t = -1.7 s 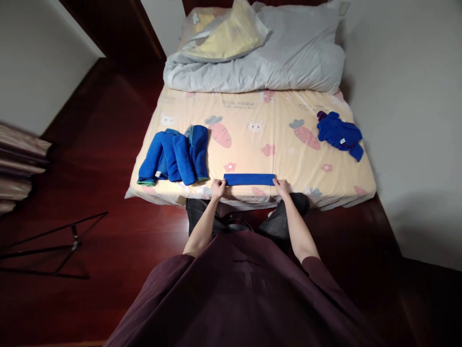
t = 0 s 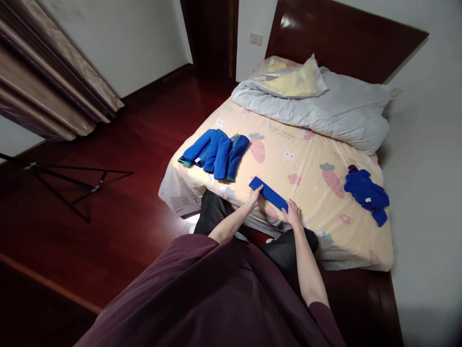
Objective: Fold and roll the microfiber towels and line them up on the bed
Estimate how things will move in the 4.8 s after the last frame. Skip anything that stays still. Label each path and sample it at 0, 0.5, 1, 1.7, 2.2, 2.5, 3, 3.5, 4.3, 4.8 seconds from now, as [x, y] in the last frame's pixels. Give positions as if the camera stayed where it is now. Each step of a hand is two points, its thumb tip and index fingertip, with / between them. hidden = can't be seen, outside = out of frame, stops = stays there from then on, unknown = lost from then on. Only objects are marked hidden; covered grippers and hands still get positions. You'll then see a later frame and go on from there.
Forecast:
blue microfiber towel: [269, 195] [264, 174] [249, 167] [248, 166] [247, 165] [245, 161] [245, 156] [242, 159] stops
left hand: [266, 184]/[263, 185] [269, 171]/[269, 165] [253, 166]/[252, 155] [253, 170]/[250, 158] [251, 170]/[249, 153] [247, 172]/[231, 145] [255, 179]/[257, 171] [249, 178]/[251, 169] [272, 194]/[274, 193] [285, 203]/[285, 204]
right hand: [284, 208]/[285, 201] [256, 185]/[266, 175] [242, 177]/[247, 171] [242, 177]/[246, 172] [241, 176]/[247, 167] [243, 178]/[261, 164] [247, 209]/[253, 197] [278, 255]/[274, 252] [276, 259]/[273, 255] [352, 222]/[349, 220]

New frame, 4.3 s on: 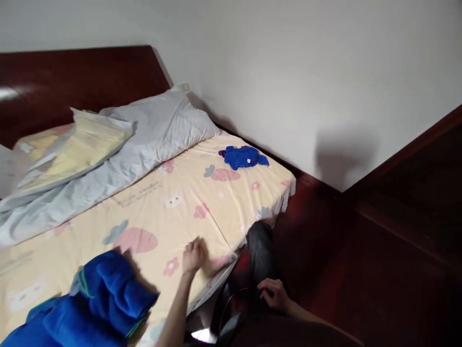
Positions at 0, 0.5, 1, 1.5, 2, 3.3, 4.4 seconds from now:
blue microfiber towel: [243, 157] [243, 157] [240, 157] [249, 168] [256, 214] [242, 232] [238, 233]
left hand: [199, 250]/[200, 244] [216, 238]/[217, 237] [216, 238]/[219, 237] [215, 236]/[215, 235] [216, 236]/[217, 238] [210, 286]/[204, 278] [195, 295]/[193, 289]
right hand: [261, 293]/[256, 295] [255, 190]/[254, 189] [242, 157]/[243, 155] [262, 185]/[260, 187] [239, 265]/[243, 270] [257, 273]/[256, 264] unknown

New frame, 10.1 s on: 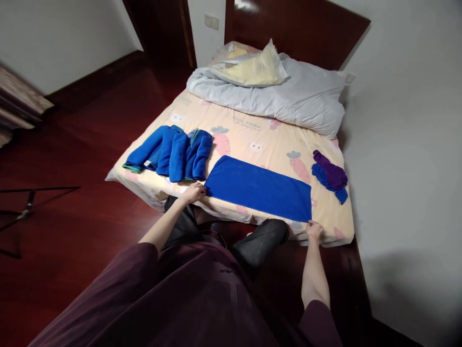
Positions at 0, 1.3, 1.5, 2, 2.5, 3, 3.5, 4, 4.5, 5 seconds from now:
left hand: [205, 194]/[205, 196] [227, 159]/[226, 157] [227, 152]/[226, 152] [236, 181]/[238, 172] stops
right hand: [310, 226]/[308, 222] [252, 194]/[257, 187] [252, 194]/[257, 187] [252, 193]/[256, 187] [268, 189]/[273, 184] [310, 187]/[311, 187] [300, 182]/[304, 178] [299, 189]/[304, 186] [302, 214]/[307, 208] [297, 213]/[303, 211]

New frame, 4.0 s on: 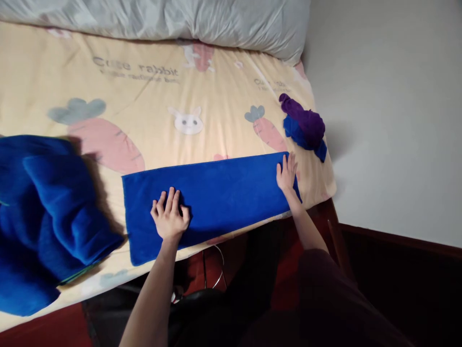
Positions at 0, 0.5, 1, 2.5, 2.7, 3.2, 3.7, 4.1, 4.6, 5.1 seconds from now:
blue microfiber towel: [215, 200] [215, 197] [225, 198] [230, 203] [230, 203] [231, 201] [232, 197] [229, 195] [235, 199] [258, 227]
left hand: [185, 206]/[180, 189] [185, 207]/[180, 190] [183, 209]/[180, 192] [165, 279]/[153, 258] [164, 276]/[154, 258] [221, 202]/[224, 193] unknown
right hand: [279, 167]/[283, 158] [290, 197]/[293, 186] [286, 204]/[290, 193] [240, 228]/[236, 228] [240, 227]/[237, 225] [240, 228]/[236, 227] [241, 226]/[237, 223] [242, 228]/[238, 222] [247, 234]/[242, 233] [324, 260]/[307, 249]

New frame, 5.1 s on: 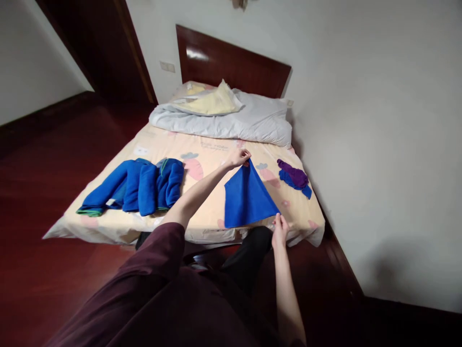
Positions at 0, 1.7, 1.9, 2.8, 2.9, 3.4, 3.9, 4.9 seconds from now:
blue microfiber towel: [248, 199] [219, 193] [221, 173] [212, 190] [212, 191] [212, 192] [213, 193] [212, 203]
left hand: [252, 156]/[251, 157] [191, 155]/[187, 152] [191, 144]/[187, 141] [185, 210]/[184, 207] [185, 208]/[184, 206] [185, 211]/[184, 209] [184, 214]/[183, 213] [196, 194]/[193, 195]
right hand: [278, 213]/[274, 219] [257, 166]/[260, 168] [253, 155]/[257, 157] [230, 207]/[233, 209] [231, 206]/[235, 209] [232, 210]/[236, 212] [232, 212]/[237, 214] [232, 205]/[233, 202]

